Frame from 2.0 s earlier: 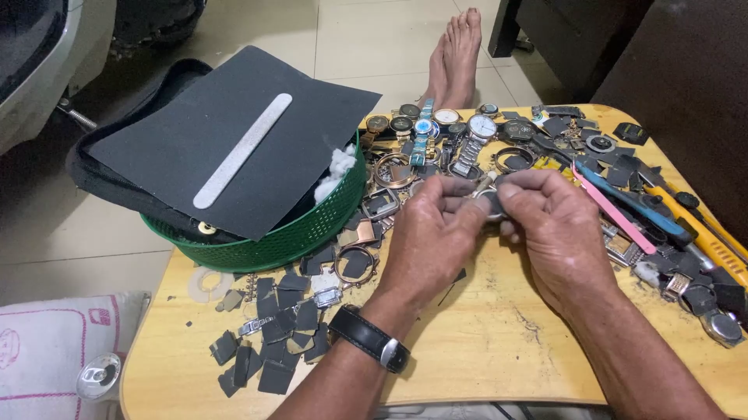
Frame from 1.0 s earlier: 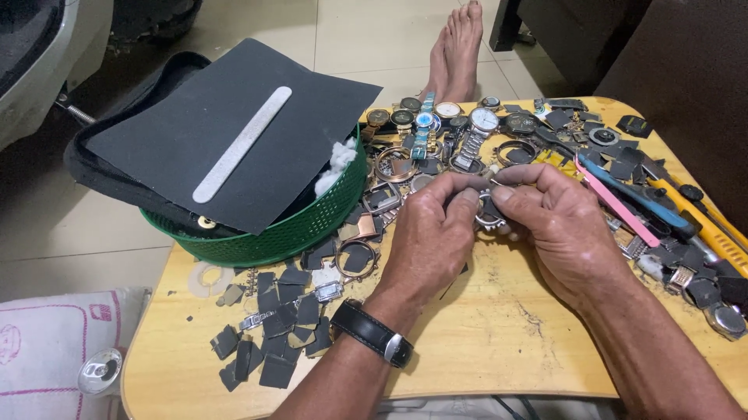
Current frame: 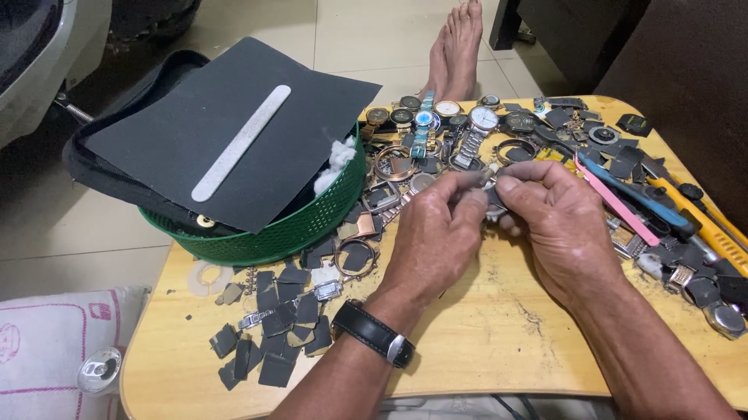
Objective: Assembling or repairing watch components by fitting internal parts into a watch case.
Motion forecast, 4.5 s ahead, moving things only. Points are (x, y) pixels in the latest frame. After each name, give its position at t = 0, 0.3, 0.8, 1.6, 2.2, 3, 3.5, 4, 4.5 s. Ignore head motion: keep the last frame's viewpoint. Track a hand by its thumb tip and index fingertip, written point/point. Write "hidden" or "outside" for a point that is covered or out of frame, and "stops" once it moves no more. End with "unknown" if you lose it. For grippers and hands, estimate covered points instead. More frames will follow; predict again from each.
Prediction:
small dark sandpaper piece: (494, 197) (496, 197) (496, 197) (492, 204) (493, 212) (497, 210) (494, 201) (490, 213) (496, 197)
left hand: (477, 201)/(482, 181) (476, 213)/(483, 195) (478, 207)/(494, 197) (475, 191)/(476, 181) (468, 202)/(471, 181) (476, 208)/(468, 180) (478, 207)/(471, 176) (468, 201)/(461, 172) (484, 214)/(477, 169)
right hand: (509, 186)/(509, 169) (508, 186)/(508, 170) (509, 181)/(505, 170) (506, 194)/(510, 169) (501, 200)/(503, 173) (507, 189)/(503, 177) (500, 183)/(498, 174) (494, 198)/(489, 181) (499, 178)/(498, 170)

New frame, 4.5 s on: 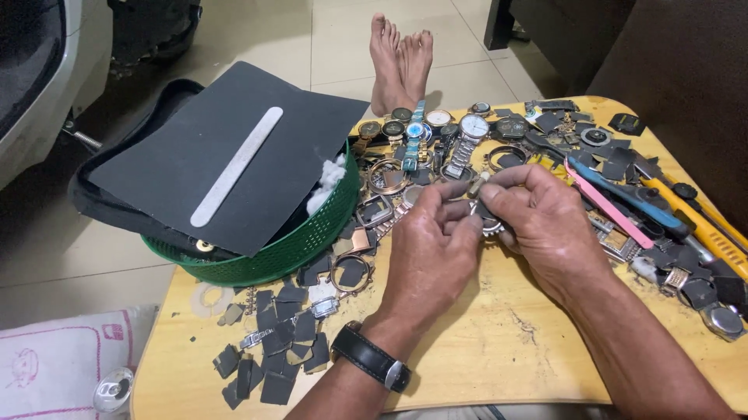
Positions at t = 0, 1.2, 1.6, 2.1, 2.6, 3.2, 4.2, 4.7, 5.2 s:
round silver watch case: (487, 215) (482, 214) (484, 220) (481, 220) (480, 217) (478, 219) (479, 211) (471, 207) (486, 216)
small dark sandpaper piece: (486, 210) (485, 207) (481, 214) (479, 217) (481, 209) (480, 225) (487, 209) (481, 223) (487, 210)
left hand: (472, 228)/(467, 184) (465, 214)/(467, 189) (467, 212)/(470, 191) (464, 213)/(465, 187) (462, 208)/(460, 185) (458, 209)/(454, 183) (459, 213)/(472, 201) (451, 208)/(462, 194) (471, 211)/(481, 197)

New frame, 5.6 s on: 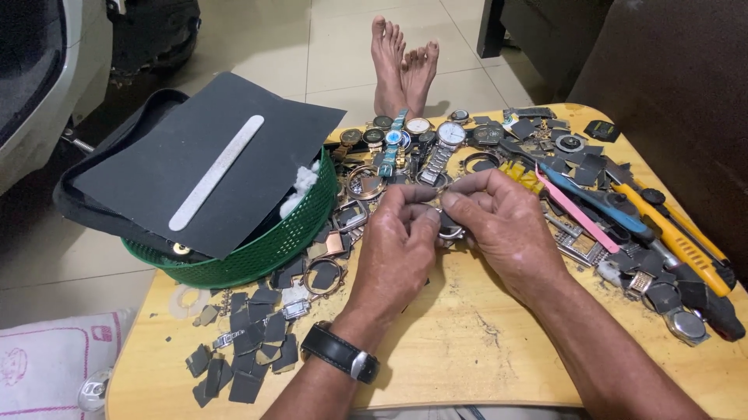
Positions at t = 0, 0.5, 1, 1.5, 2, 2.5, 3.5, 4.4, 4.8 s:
left hand: (430, 214)/(433, 194) (423, 208)/(421, 186) (425, 211)/(433, 197) (438, 214)/(439, 198) (426, 215)/(441, 203) (421, 214)/(441, 200) (419, 205)/(415, 183) (427, 211)/(437, 197) (421, 209)/(437, 198)
right hand: (445, 200)/(450, 188) (449, 204)/(451, 190) (447, 201)/(456, 185) (457, 195)/(463, 186) (454, 191)/(468, 182) (445, 203)/(457, 188) stops

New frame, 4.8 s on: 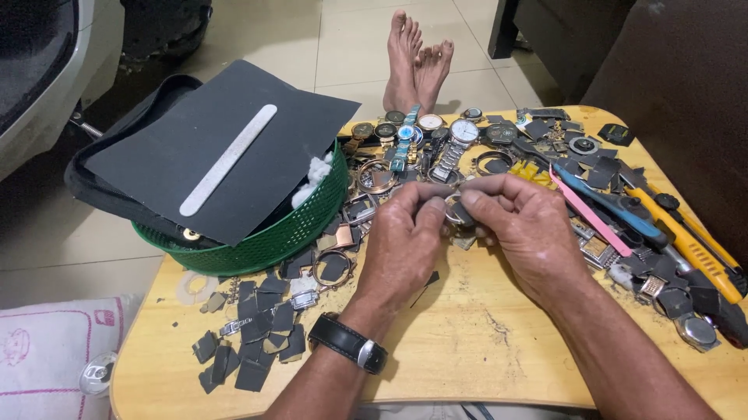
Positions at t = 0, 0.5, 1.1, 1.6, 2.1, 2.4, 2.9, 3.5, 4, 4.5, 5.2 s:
round silver watch case: (458, 210) (462, 214) (460, 205) (455, 214) (461, 216) (462, 217) (472, 221) (467, 218) stops
left hand: (434, 204)/(450, 193) (436, 206)/(450, 196) (445, 212)/(442, 188) (430, 212)/(429, 180) (443, 217)/(446, 196) (444, 217)/(449, 196) (454, 223)/(450, 190) (448, 220)/(442, 188) (444, 220)/(451, 202) stops
right hand: (464, 196)/(467, 187) (467, 191)/(473, 184) (465, 189)/(479, 177) (461, 193)/(473, 180) (466, 196)/(462, 187) (464, 197)/(462, 185) (468, 193)/(466, 186) (467, 195)/(465, 186) (467, 194)/(465, 192) stops

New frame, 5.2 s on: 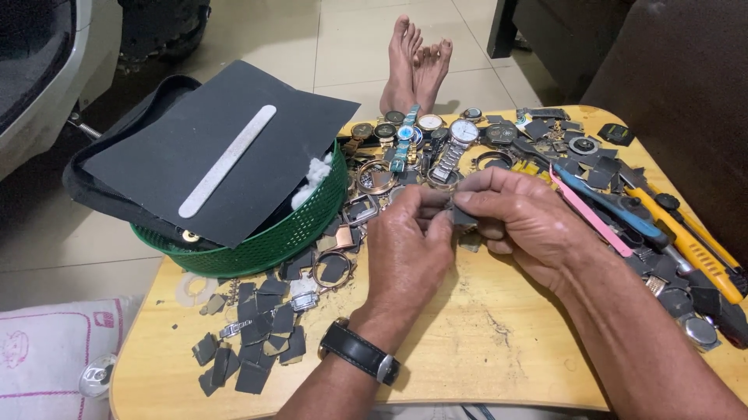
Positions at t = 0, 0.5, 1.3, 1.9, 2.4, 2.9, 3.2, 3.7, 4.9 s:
small dark sandpaper piece: (463, 215) (461, 211) (468, 214) (471, 214) (473, 203) (468, 210) (474, 215) stops
right hand: (462, 197)/(459, 191) (460, 196)/(459, 188) (469, 194)/(469, 186) (472, 191)/(465, 178) (471, 185)/(473, 174) (464, 189)/(469, 178) stops

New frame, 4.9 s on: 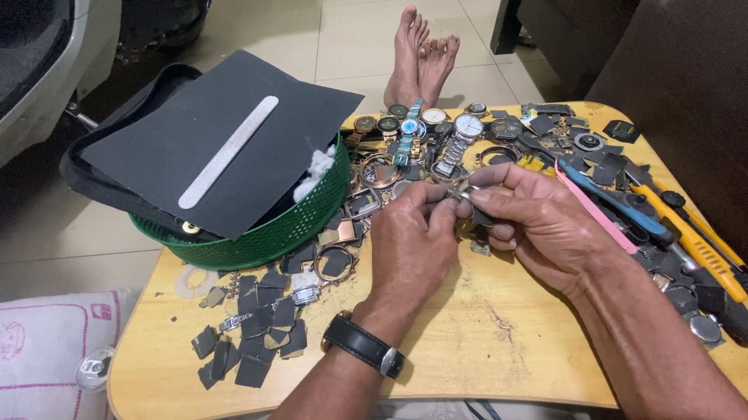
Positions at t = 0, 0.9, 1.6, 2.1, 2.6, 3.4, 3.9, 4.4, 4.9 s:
round silver watch case: (469, 205) (470, 206) (462, 201) (472, 203) (463, 207) (456, 201) stops
small dark sandpaper piece: (482, 215) (482, 209) (474, 212) (484, 197) (466, 199) (463, 203) (465, 198) (463, 212) (463, 203)
left hand: (444, 206)/(452, 196) (446, 206)/(456, 195) (438, 209)/(447, 193) (452, 209)/(459, 203) (449, 198)/(459, 205) (434, 198)/(449, 199) (438, 198)/(453, 198) (427, 198)/(443, 197) (436, 199)/(448, 190)
right hand: (475, 188)/(471, 175) (478, 187)/(473, 177) (470, 190)/(471, 174) (483, 170)/(490, 168) (461, 179)/(464, 177) (459, 187)/(470, 172) (466, 181)/(475, 178) (457, 191)/(473, 175) (463, 183)/(475, 173)

